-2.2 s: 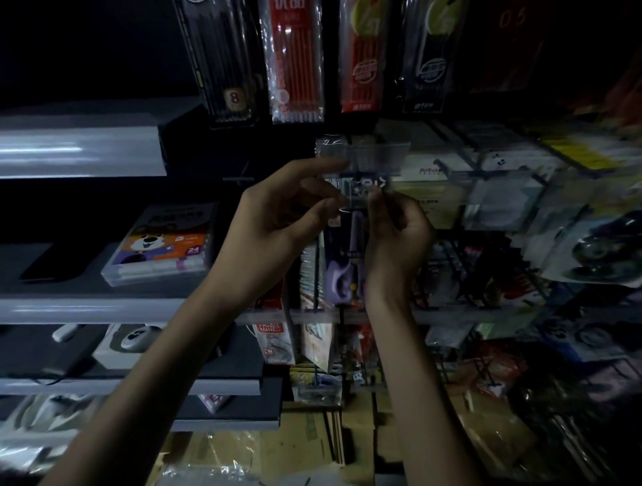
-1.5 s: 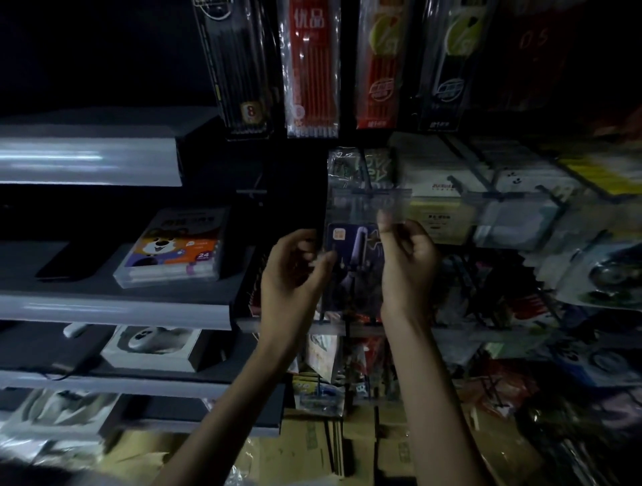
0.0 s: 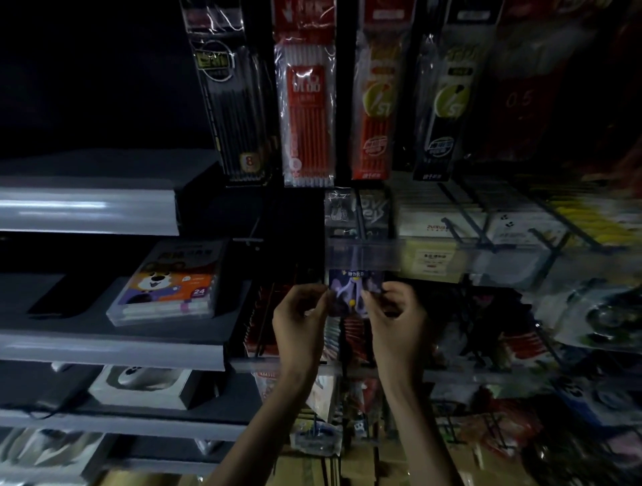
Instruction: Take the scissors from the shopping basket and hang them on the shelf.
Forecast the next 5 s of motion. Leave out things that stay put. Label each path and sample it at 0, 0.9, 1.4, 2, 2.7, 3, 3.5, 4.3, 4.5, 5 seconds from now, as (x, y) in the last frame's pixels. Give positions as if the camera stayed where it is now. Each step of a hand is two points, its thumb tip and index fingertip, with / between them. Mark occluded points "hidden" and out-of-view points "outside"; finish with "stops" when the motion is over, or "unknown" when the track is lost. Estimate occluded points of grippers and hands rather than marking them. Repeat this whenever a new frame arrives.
purple scissors pack: (356, 269) (355, 267) (356, 262) (352, 268) (279, 282) hidden hidden hidden hidden hidden
left hand: (331, 293)/(330, 294) (335, 293)/(314, 278) (337, 289)/(329, 283) (333, 305)/(323, 289) (105, 434)/(106, 411) outside outside unknown
right hand: (367, 290)/(382, 285) (361, 292)/(388, 280) (363, 286)/(378, 281) (366, 301)/(386, 289) (148, 392)/(150, 374) outside outside unknown

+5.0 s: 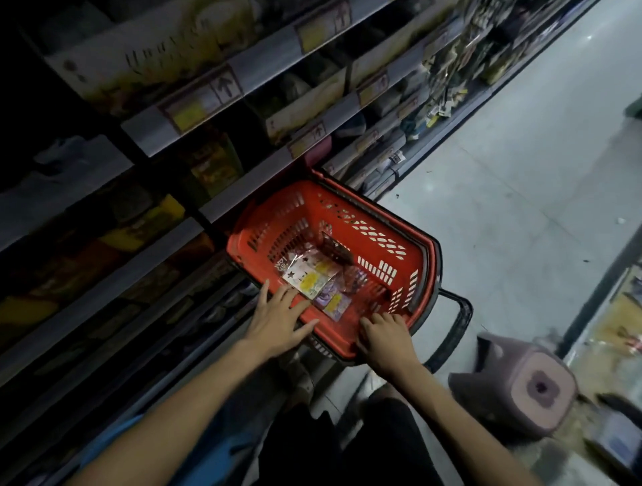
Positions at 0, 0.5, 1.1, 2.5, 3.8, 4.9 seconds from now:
mint green scissors pack: hidden hidden hidden (297, 263) (322, 310) outside
pink scissors pack: (317, 278) (317, 278) (312, 273) (322, 277) (346, 300) outside
left hand: (317, 320)/(308, 305) (308, 306)/(303, 305) (303, 304)/(304, 302) (302, 300)/(305, 300) (345, 291)/(360, 303) outside
right hand: (357, 335)/(366, 337) (326, 292)/(326, 281) (326, 290)/(313, 274) (328, 288)/(335, 272) (360, 322)/(367, 310) outside

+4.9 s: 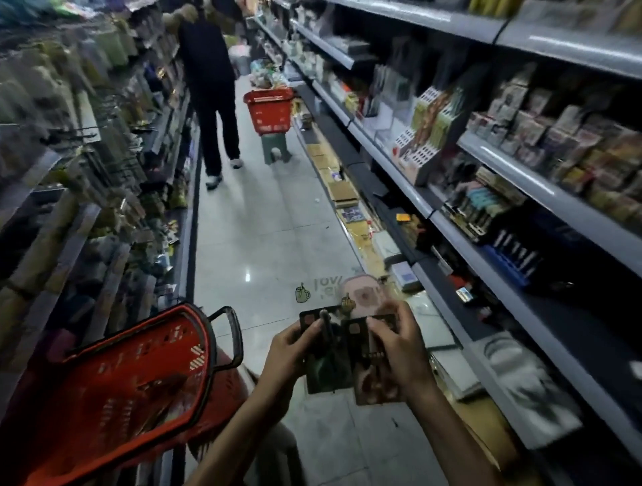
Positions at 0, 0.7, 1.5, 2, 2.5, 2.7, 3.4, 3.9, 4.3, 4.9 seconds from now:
mint green scissors pack: (326, 341) (511, 444) hidden hidden hidden hidden hidden hidden hidden hidden
pink scissors pack: (373, 351) outside hidden hidden hidden hidden hidden hidden hidden hidden
left hand: (320, 322)/(329, 328) (508, 424)/(509, 425) unknown
right hand: (370, 315)/(376, 303) outside unknown

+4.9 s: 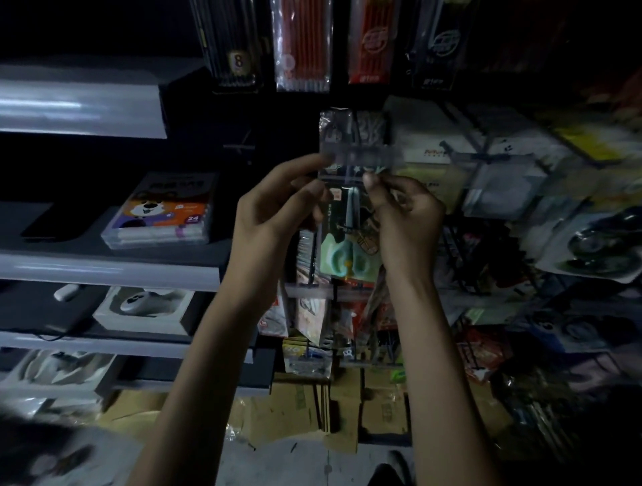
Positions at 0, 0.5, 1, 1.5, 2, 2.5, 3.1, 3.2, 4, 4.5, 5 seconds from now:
mint green scissors pack: (351, 220) (350, 222) (353, 218) (350, 209) (351, 194) (350, 185) stops
pink scissors pack: (375, 261) (376, 256) (378, 283) hidden hidden hidden hidden hidden (366, 262) (400, 280) (400, 285)
left hand: (313, 189)/(327, 168) (311, 218)/(304, 192) (324, 239)/(323, 228) (323, 247)/(324, 246) (326, 224)/(325, 226) (325, 221)/(321, 217) (323, 219)/(325, 218) (323, 219)/(325, 217) (330, 225)/(323, 217) (328, 227)/(317, 218) (385, 299)/(377, 272)
right hand: (371, 178)/(373, 181) (369, 178)/(369, 196) (366, 215)/(373, 232) (360, 234)/(369, 246) (358, 208)/(369, 231) (350, 215)/(368, 220) (350, 215)/(373, 235) (352, 215)/(375, 234) (360, 213)/(376, 217) (418, 205)/(421, 249) (415, 206)/(424, 243)

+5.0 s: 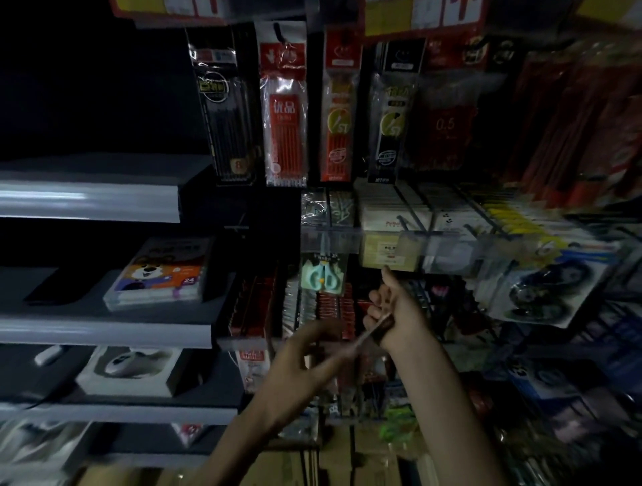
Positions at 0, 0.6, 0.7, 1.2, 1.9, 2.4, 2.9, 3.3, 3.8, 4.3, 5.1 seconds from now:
pink scissors pack: (369, 336) (328, 329) (327, 329) (345, 323) (344, 306) (322, 288) (326, 281) (327, 279) (327, 275) (329, 267) (328, 253)
clear plastic price tag holder: (331, 240) (331, 240) (331, 240) (331, 240) (328, 219) (325, 216) (327, 215) (329, 240) stops
left hand: (355, 349)/(350, 325) (313, 343)/(314, 347) (316, 345)/(318, 343) (303, 260)/(303, 248) (289, 238)/(304, 229) (292, 246)/(306, 226) (293, 247)/(305, 229) (289, 276)/(295, 260) (304, 295)/(309, 290) (307, 300)/(306, 294) (303, 277)/(303, 275)
right hand: (380, 267)/(388, 298) (356, 286)/(344, 291) (346, 288)/(341, 290) (360, 276)/(359, 271) (356, 261)/(353, 262) (343, 249)/(341, 248) (341, 242)/(339, 248) (342, 243)/(346, 247) (345, 266)/(352, 258) (335, 291)/(350, 287) (333, 266)/(347, 270)

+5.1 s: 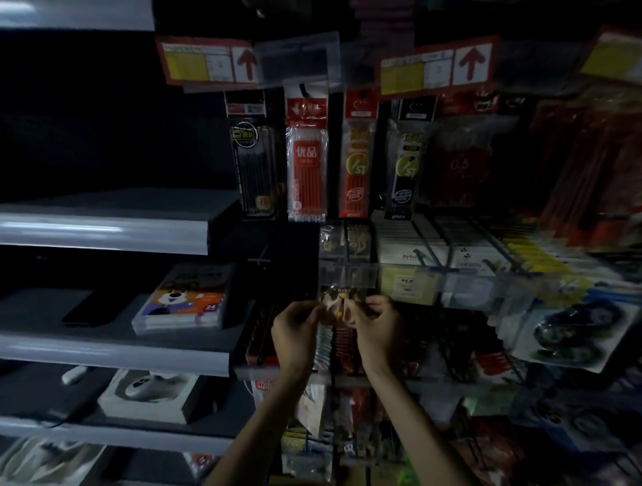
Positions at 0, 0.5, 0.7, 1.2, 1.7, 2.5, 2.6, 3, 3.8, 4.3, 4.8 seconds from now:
left hand: (321, 307)/(321, 305) (327, 307)/(316, 300) (327, 306)/(319, 299) (326, 304)/(320, 298) (329, 310)/(326, 298) (329, 307)/(321, 300) (327, 310)/(317, 303) (304, 364)/(299, 348) outside unknown
right hand: (350, 297)/(364, 302) (346, 298)/(362, 296) (347, 296)/(353, 301) (349, 298)/(358, 297) (350, 299)/(349, 303) (349, 307)/(368, 297) (348, 315)/(369, 300) (329, 359)/(340, 333) outside unknown

